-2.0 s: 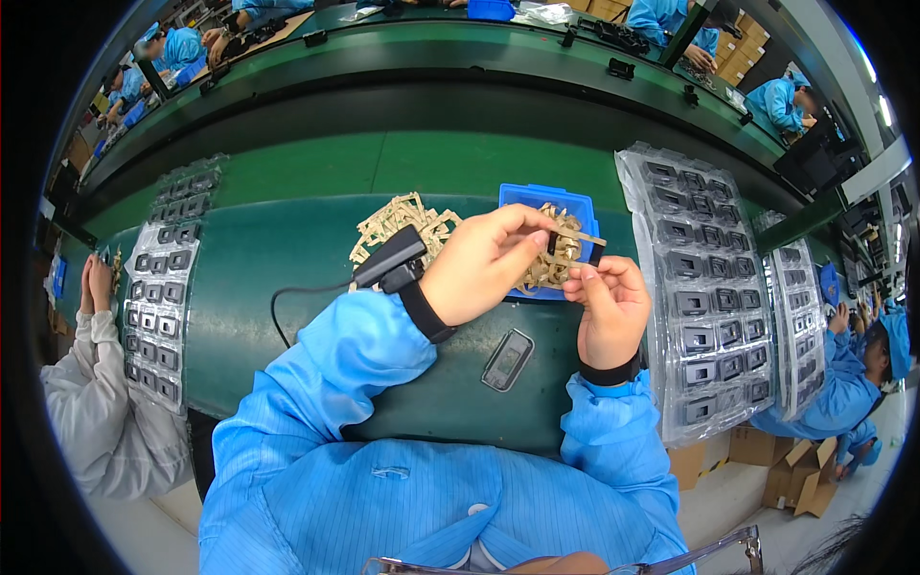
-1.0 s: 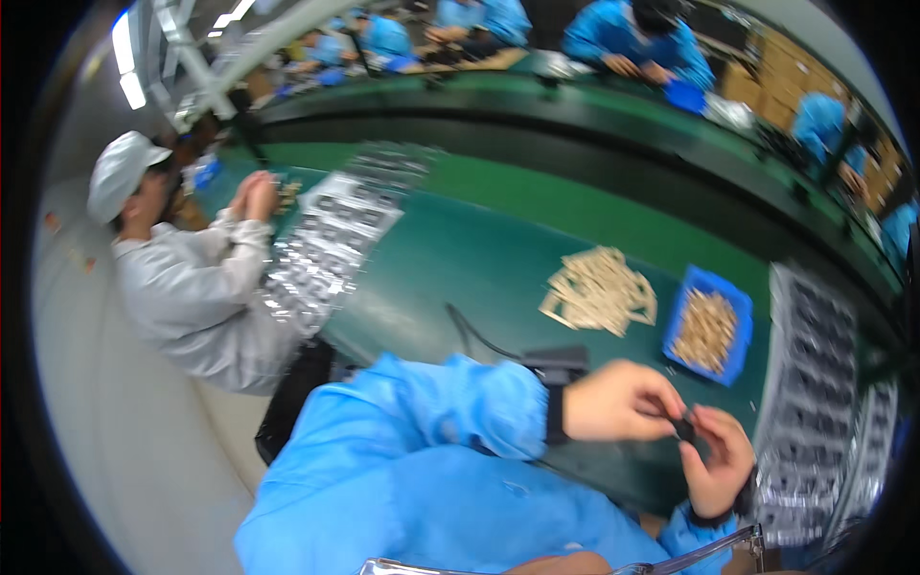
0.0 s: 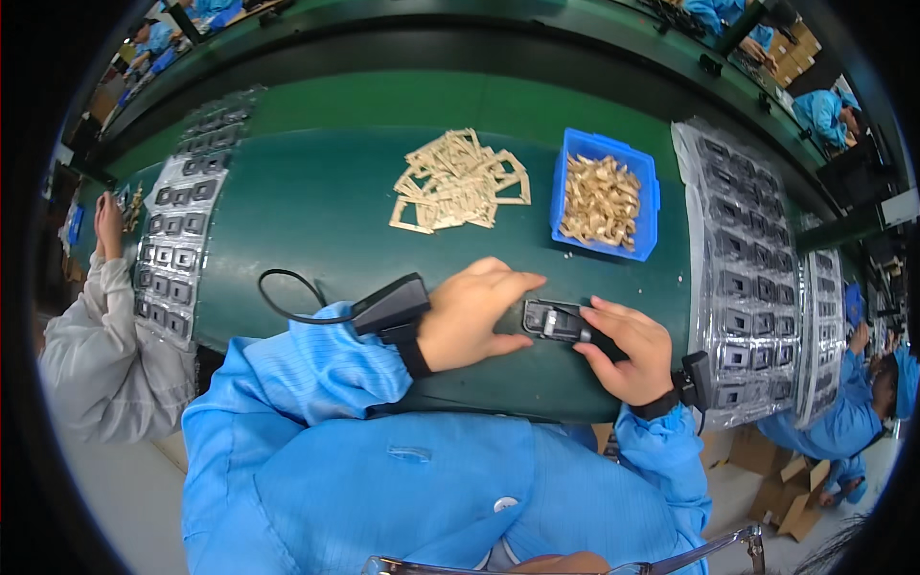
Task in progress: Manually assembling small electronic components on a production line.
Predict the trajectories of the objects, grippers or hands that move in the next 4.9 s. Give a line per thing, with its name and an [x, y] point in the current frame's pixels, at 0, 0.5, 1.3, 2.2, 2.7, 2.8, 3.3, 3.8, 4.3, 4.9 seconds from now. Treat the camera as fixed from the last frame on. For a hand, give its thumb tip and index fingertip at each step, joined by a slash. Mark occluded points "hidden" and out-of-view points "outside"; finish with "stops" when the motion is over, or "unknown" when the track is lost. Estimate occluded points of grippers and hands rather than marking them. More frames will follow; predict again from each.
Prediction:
black plastic housing with window: [553, 321] [555, 319] [554, 320] [550, 327] [578, 287] [584, 278] [616, 228] [606, 180] [612, 194] [627, 201]
left hand: [523, 339]/[542, 283] [523, 343]/[543, 317] [521, 345]/[540, 318] [533, 299]/[546, 273] [561, 302]/[561, 286] [566, 299]/[563, 286] [614, 220]/[601, 215] [604, 171]/[593, 158] [606, 171]/[600, 173] [583, 181]/[591, 164]
right hand: [583, 348]/[589, 315] [574, 342]/[578, 312] [572, 347]/[578, 311] [566, 323]/[573, 305] [565, 305]/[576, 311] [557, 300]/[574, 305] [640, 211]/[642, 195] [639, 210]/[642, 201] [621, 226]/[637, 208] [644, 209]/[644, 198]

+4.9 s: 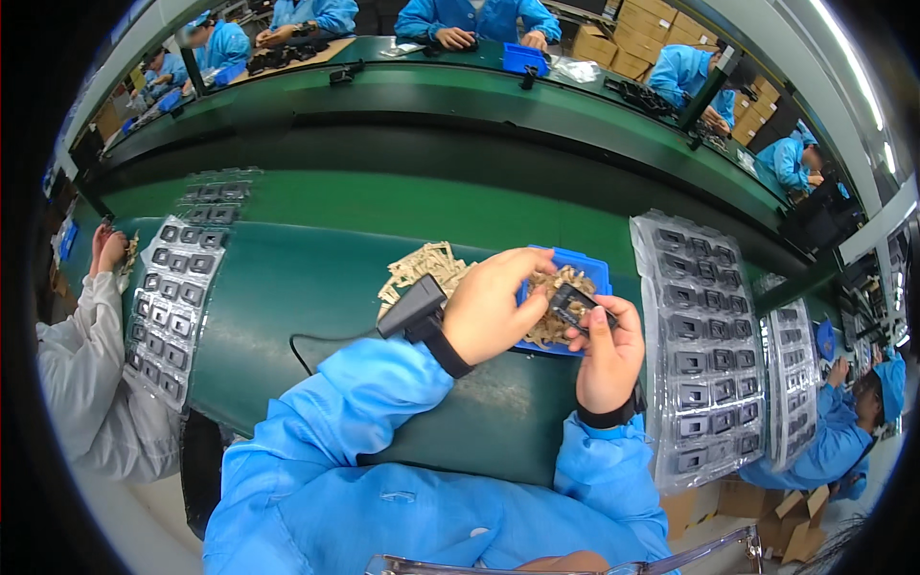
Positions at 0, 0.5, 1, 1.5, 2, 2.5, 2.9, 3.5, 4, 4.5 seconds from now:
black plastic housing with window: [576, 308] [572, 325] [568, 336] [571, 322] [570, 313] [560, 300] [565, 307] [581, 311] [567, 332] [553, 364]
left hand: [540, 289]/[547, 274] [565, 327]/[573, 311] [560, 328]/[567, 314] [557, 317]/[541, 321] [555, 300]/[556, 293] [553, 312]/[558, 294] [550, 328]/[555, 313] [536, 292]/[548, 271] [551, 313]/[567, 303] [564, 333]/[544, 332]
right hand: [594, 310]/[594, 299] [581, 327]/[581, 315] [612, 312]/[594, 311] [571, 324]/[576, 295] [587, 319]/[584, 299] [553, 338]/[573, 292] [557, 338]/[568, 299] [596, 312]/[602, 304] [588, 319]/[587, 315] [580, 323]/[560, 318]

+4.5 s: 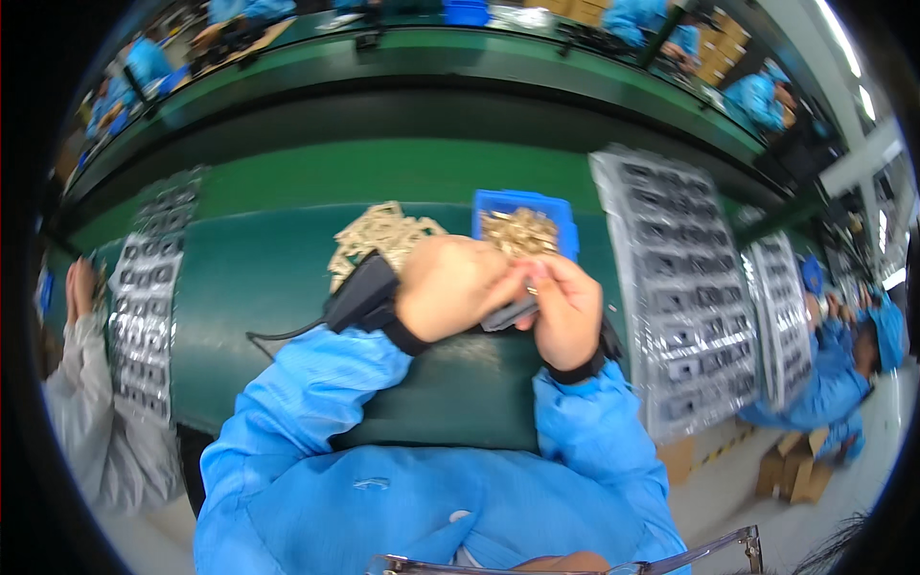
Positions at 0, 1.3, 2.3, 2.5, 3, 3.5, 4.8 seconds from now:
black plastic housing with window: hidden hidden [639, 143] [485, 322] [457, 374] stops
adhesive frame gasket with tan backing: hidden hidden hidden [355, 288] [473, 304] [525, 258] [528, 258]
left hand: [519, 277]/[497, 279] [434, 351]/[424, 349] [353, 295]/[345, 280] [350, 288]/[342, 279] [466, 282]/[463, 265] [512, 261]/[515, 242] [503, 276]/[505, 262]
right hand: [535, 265]/[513, 262] [632, 168]/[652, 177] [627, 138]/[642, 136] [482, 345]/[489, 347] [481, 292]/[470, 283] [529, 266]/[518, 244] [555, 244]/[538, 241]

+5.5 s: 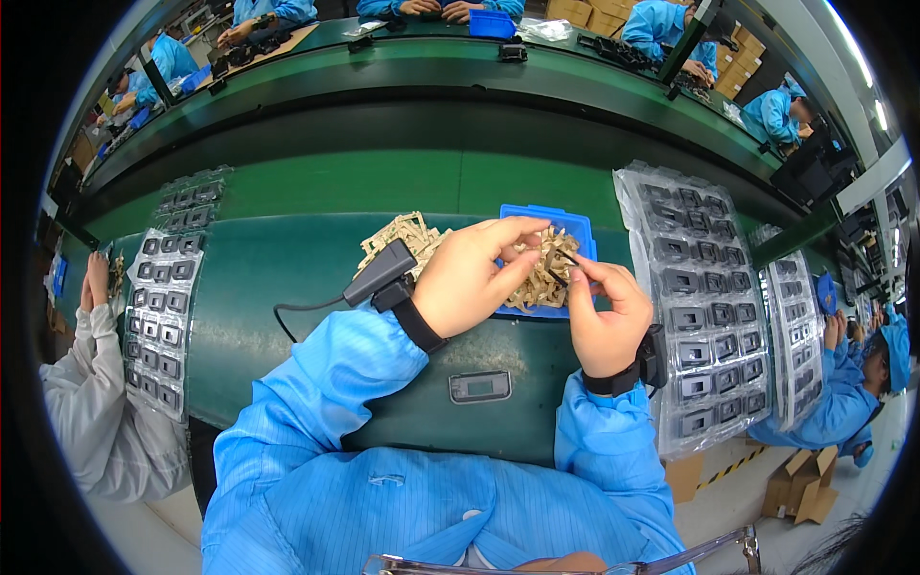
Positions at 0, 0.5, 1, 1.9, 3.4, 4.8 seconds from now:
black plastic housing with window: [480, 387] [480, 387] [480, 387] [475, 386] [500, 387] [505, 356]
adhesive frame gasket with tan backing: [556, 256] [510, 355] [480, 386] [475, 386] hidden hidden
left hand: [535, 255]/[543, 240] [486, 363]/[495, 358] [451, 402]/[457, 370] [464, 407]/[463, 374] [472, 409]/[471, 393] [491, 339]/[492, 321]
right hand: [579, 275]/[580, 259] [534, 387]/[522, 360] [498, 403]/[490, 385] [494, 401]/[488, 372] [497, 406]/[497, 370] [498, 349]/[497, 331]

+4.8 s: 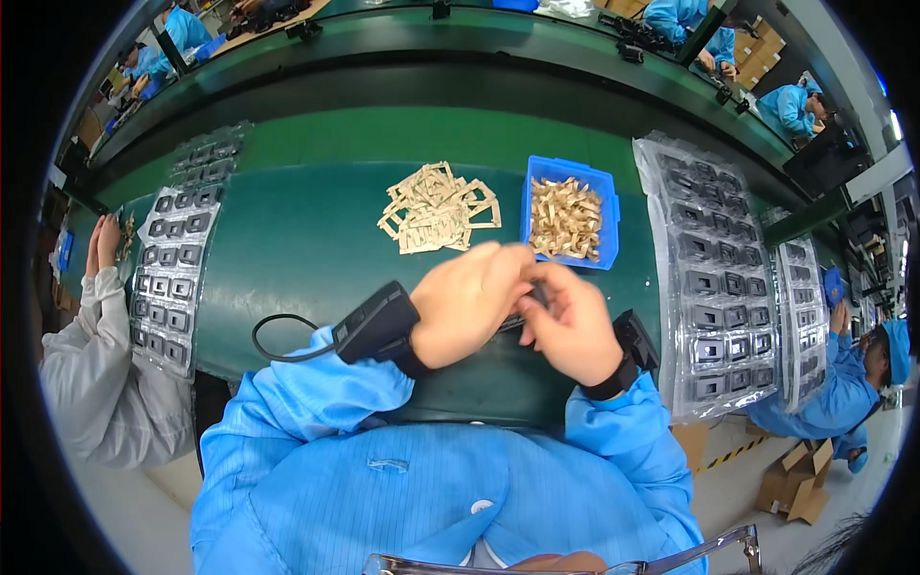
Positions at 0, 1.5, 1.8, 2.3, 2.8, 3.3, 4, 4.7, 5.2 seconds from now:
black plastic housing with window: [529, 303] [576, 227] [597, 230] [575, 238] [576, 255] [569, 271] [579, 236] [574, 225] [592, 227]
left hand: [517, 286]/[519, 266] [557, 223]/[553, 214] [558, 227]/[554, 218] [570, 220]/[582, 192] [573, 246]/[587, 229] [573, 254]/[545, 251] [570, 223]/[566, 218] [560, 246]/[567, 230] [522, 188]/[523, 182]
right hand: [522, 297]/[522, 279] [580, 246]/[596, 212] [589, 242]/[604, 211] [597, 243]/[594, 224] [592, 251]/[587, 236] [598, 248]/[586, 234] [595, 243]/[593, 226] [565, 265]/[577, 224] [590, 249]/[604, 229]

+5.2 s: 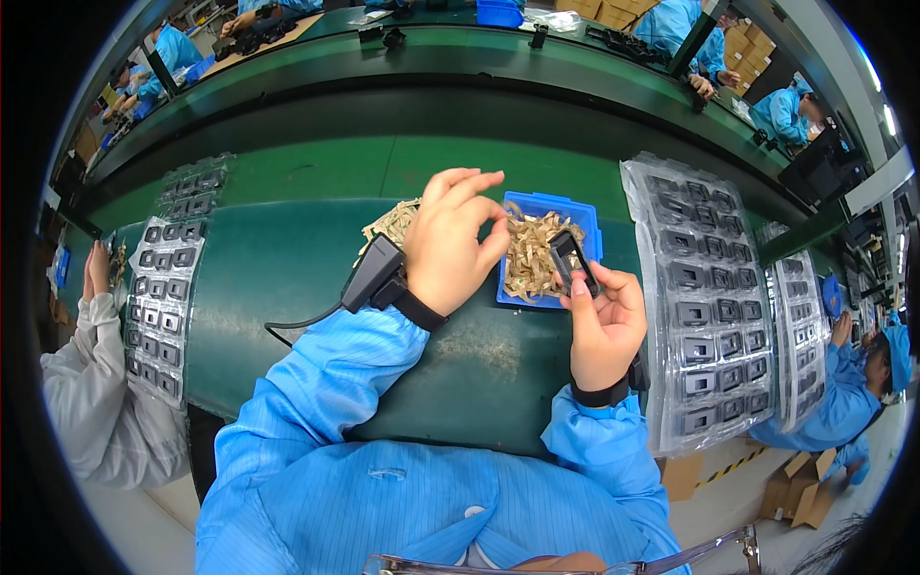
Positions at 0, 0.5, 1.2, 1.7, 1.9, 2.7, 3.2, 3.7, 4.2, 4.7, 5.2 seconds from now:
black plastic housing with window: [574, 264] [553, 290] [542, 329] [774, 246] [714, 201] hidden hidden hidden hidden hidden hidden
black plastic housing with window: hidden hidden hidden hidden hidden [689, 212] [690, 206] [478, 367] [491, 376] stops
adhesive frame gasket with tan backing: hidden hidden hidden hidden hidden hidden hidden hidden [497, 266] [545, 279] [544, 280]
left hand: [500, 226]/[500, 219] [539, 271]/[556, 258] [551, 296]/[526, 292] [444, 377]/[419, 379] [449, 374]/[429, 378] [459, 365]/[443, 369] [415, 301]/[406, 293] [394, 282]/[391, 275] [474, 310]/[493, 290] [543, 285]/[542, 276] [526, 272]/[526, 264]
right hand: [572, 287]/[586, 267] [558, 291]/[566, 278] [571, 284]/[552, 281] [767, 245]/[773, 246] [718, 191]/[721, 197] [685, 223]/[684, 210] [688, 221]/[696, 202] [480, 384]/[486, 351] [528, 290]/[519, 276] [556, 288]/[565, 270] [553, 288]/[562, 274]

